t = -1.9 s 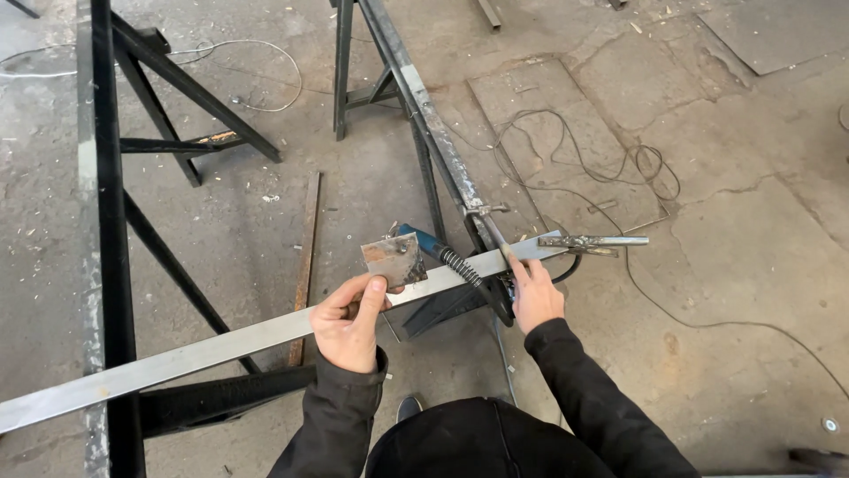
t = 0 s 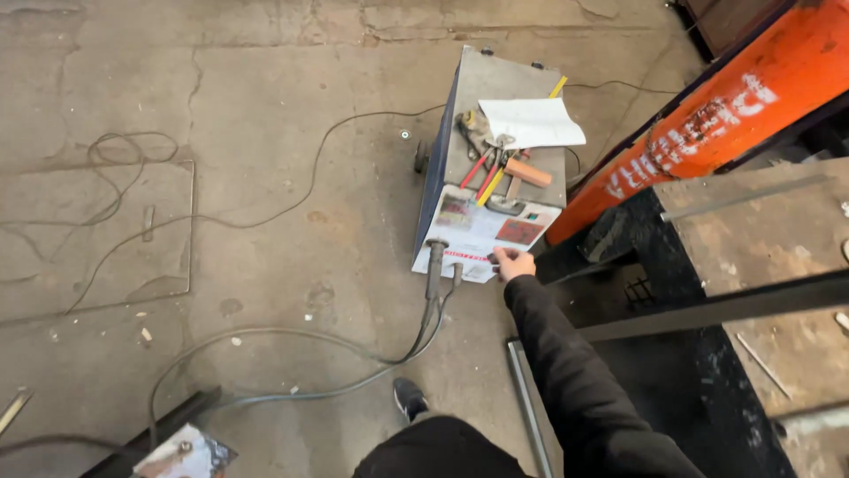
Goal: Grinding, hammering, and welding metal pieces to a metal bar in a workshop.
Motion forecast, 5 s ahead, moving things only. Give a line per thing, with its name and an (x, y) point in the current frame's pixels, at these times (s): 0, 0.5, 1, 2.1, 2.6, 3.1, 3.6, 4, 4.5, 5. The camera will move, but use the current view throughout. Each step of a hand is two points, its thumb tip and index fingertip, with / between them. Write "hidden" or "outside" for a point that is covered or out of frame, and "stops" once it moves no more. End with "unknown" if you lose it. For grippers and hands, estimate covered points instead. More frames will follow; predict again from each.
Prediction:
small square metal plate: hidden hidden outside outside outside outside (133, 436) (107, 419) (133, 414) (135, 415)
wooden handle with bent metal rod: (525, 174) (482, 190) (401, 215) outside outside outside outside outside (54, 470) outside
right hand: (492, 250)/(496, 253) (489, 207)/(498, 184) (398, 230)/(402, 211) outside outside outside (131, 453)/(93, 470) (121, 443)/(87, 461) (112, 435)/(89, 451) (110, 461)/(76, 464)

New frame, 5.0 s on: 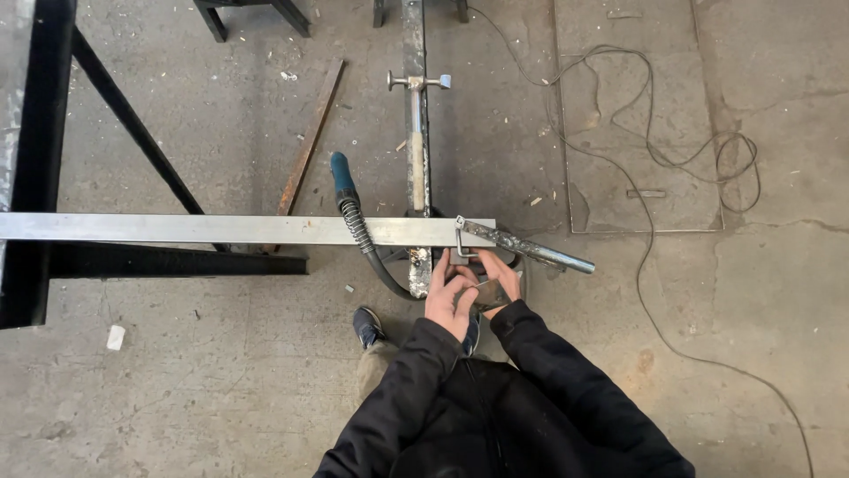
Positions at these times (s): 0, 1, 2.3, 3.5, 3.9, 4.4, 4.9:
small square metal plate: (486, 296) (484, 288) (488, 297) (411, 337) (562, 290) (561, 277) (565, 269)
wooden handle with bent metal rod: (460, 255) (458, 259) (470, 265) (561, 308) stops
blue-handled welding torch: (342, 177) (342, 177) (342, 177) (560, 342) (694, 457) (671, 426) (671, 433)
locking pliers: (525, 247) (510, 249) (520, 250) (631, 296) stops
left hand: (476, 288)/(476, 290) (475, 281)/(474, 281) (480, 293)/(478, 289) (390, 328)/(401, 320) (551, 280)/(556, 275) (552, 270)/(552, 270) (555, 262)/(553, 263)
right hand: (457, 270)/(465, 248) (522, 283)/(539, 265) (536, 275)/(541, 243) (536, 370)/(549, 364) (648, 461)/(639, 471) (626, 437)/(634, 420) (631, 426)/(636, 407)

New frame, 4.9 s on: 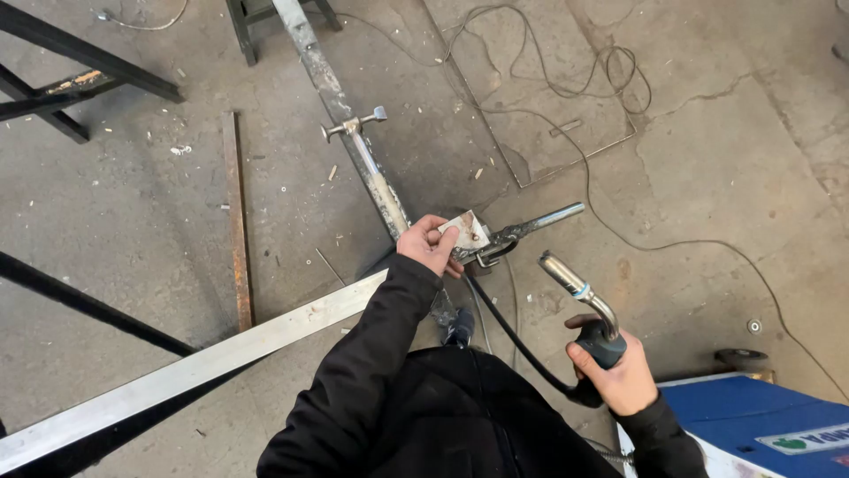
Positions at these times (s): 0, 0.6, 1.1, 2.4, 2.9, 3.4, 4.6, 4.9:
small square metal plate: (464, 232) (470, 234) (477, 229) (481, 220) stops
blue-handled welding torch: (601, 341) (582, 316) (600, 307) (598, 280) (602, 275) (599, 278) (598, 277) (613, 280)
left hand: (452, 232)/(452, 232) (460, 233)/(458, 231) (462, 232)/(461, 230) (463, 226)/(461, 222) (465, 224)/(464, 222) (465, 225)/(463, 223) (468, 230)/(462, 215) (462, 221)/(457, 224)
right hand: (571, 350)/(568, 329) (554, 313)/(577, 340) (573, 304)/(585, 331) (573, 284)/(596, 305) (577, 281)/(600, 300) (572, 282)/(597, 305) (569, 283)/(598, 312) (584, 280)/(613, 312)

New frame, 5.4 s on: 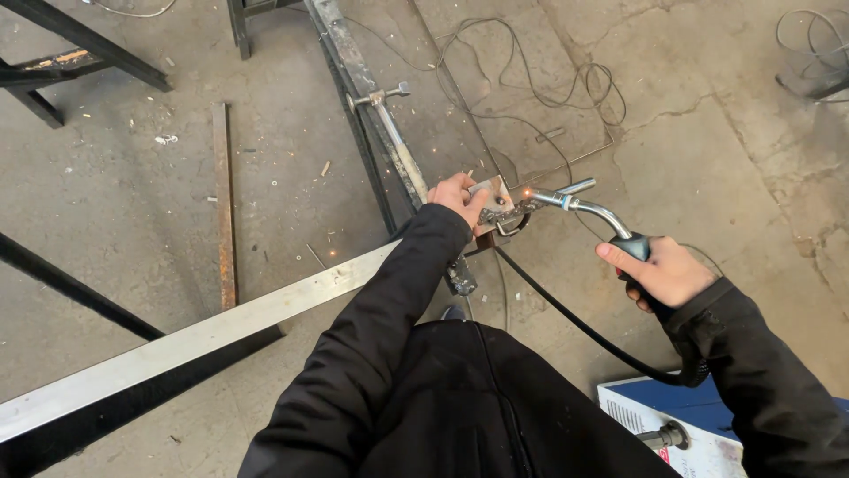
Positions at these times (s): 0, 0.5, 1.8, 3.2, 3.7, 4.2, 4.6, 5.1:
small square metal plate: (492, 195) (479, 196) (375, 66) (365, 112) (341, 92) outside outside outside
wooden handle with bent metal rod: (487, 239) (487, 239) (487, 239) (404, 157) (390, 177) outside hidden hidden
blue-handled welding torch: (631, 251) (645, 264) (44, 85) (216, 93) stops
locking pliers: (537, 203) (537, 203) (537, 203) (457, 97) (438, 83) outside stops
left hand: (481, 194)/(475, 196) (461, 186)/(457, 188) (154, 115)/(124, 118) (414, 160)/(399, 164) (406, 192)/(379, 187) (424, 51)/(388, 23) (439, 7)/(393, 6) outside
right hand: (603, 249)/(629, 280) (621, 261)/(623, 275) (436, 317)/(442, 292) (473, 134)/(484, 117) (449, 124)/(449, 99) (453, 131)/(429, 98) (463, 154)/(431, 114) (435, 115)/(409, 54)

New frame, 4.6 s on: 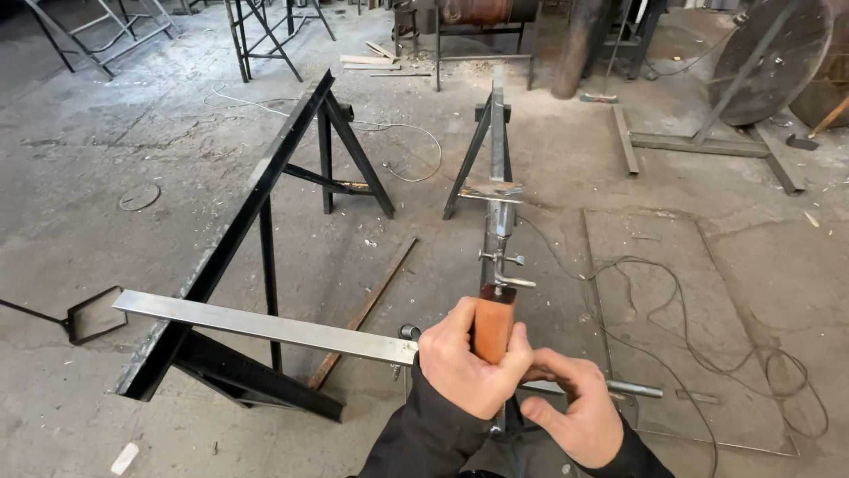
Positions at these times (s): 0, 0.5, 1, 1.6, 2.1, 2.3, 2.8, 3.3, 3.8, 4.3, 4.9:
small square metal plate: (491, 195) (476, 159) (501, 133) (516, 147) (484, 218) (516, 234) (534, 289) (529, 304) (526, 313) (535, 342) (466, 346)
wooden handle with bent metal rod: (494, 323) (481, 296) (509, 276) (522, 273) (525, 298) (542, 306) (559, 322) (557, 328) (553, 341) (547, 388) (466, 390)
metal hammer: (501, 264) (501, 264) (501, 264) (501, 264) (501, 264) (501, 264) (501, 264) (551, 261) (608, 254) (618, 317) (453, 349)
left hand: (516, 334)/(495, 327) (500, 302)/(482, 288) (526, 276)/(506, 276) (548, 290)/(510, 243) (561, 304)/(534, 275) (565, 318)/(547, 293) (572, 336)/(565, 321) (572, 339)/(563, 322) (571, 350)/(557, 329) (569, 393)/(554, 388) (489, 389)/(478, 395)
right hand: (516, 407)/(515, 375) (506, 376)/(510, 341) (522, 255)/(528, 223) (562, 219)/(537, 216) (543, 265)/(533, 251) (569, 266)/(558, 247) (569, 284)/(579, 275) (552, 290)/(566, 289) (665, 309)/(646, 274) (691, 380)/(686, 356) (546, 377)/(541, 354)

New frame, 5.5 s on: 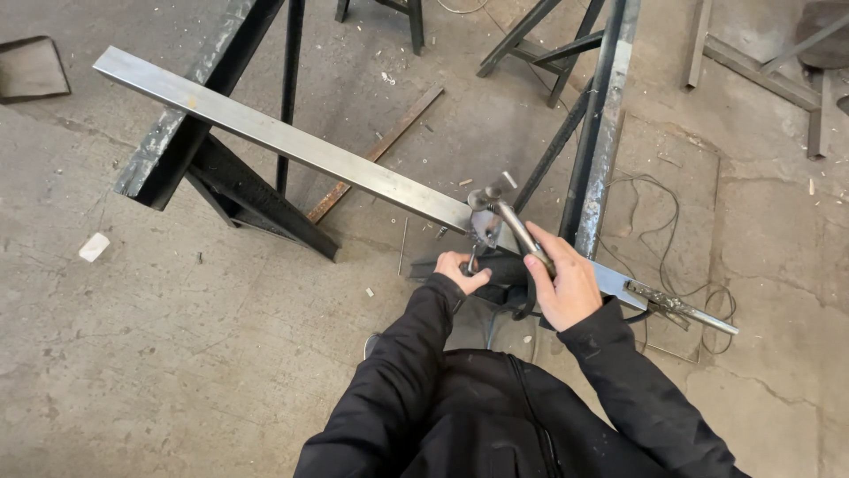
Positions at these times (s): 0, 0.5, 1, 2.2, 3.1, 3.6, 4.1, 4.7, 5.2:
small square metal plate: (486, 226) (473, 219) (476, 214) (470, 208) (468, 205) (464, 207) stops
wooden handle with bent metal rod: (470, 268) (460, 264) (464, 252) (460, 250) (455, 245) stops
metal hammer: (516, 226) (524, 223) (513, 216) (514, 220) (504, 205) (502, 204) (501, 190) (495, 189) (490, 193)
left hand: (488, 274)/(473, 276) (479, 268)/(463, 271) (485, 258)/(471, 263) (480, 256)/(456, 265) (475, 247)/(459, 253) stops
right hand: (531, 255)/(527, 223) (539, 258)/(539, 223) (528, 247)/(524, 214) (530, 252)/(528, 220) (523, 237)/(518, 206) (517, 236)/(513, 204) (519, 229)/(515, 194) (516, 222)/(511, 191) (509, 228)/(505, 194)

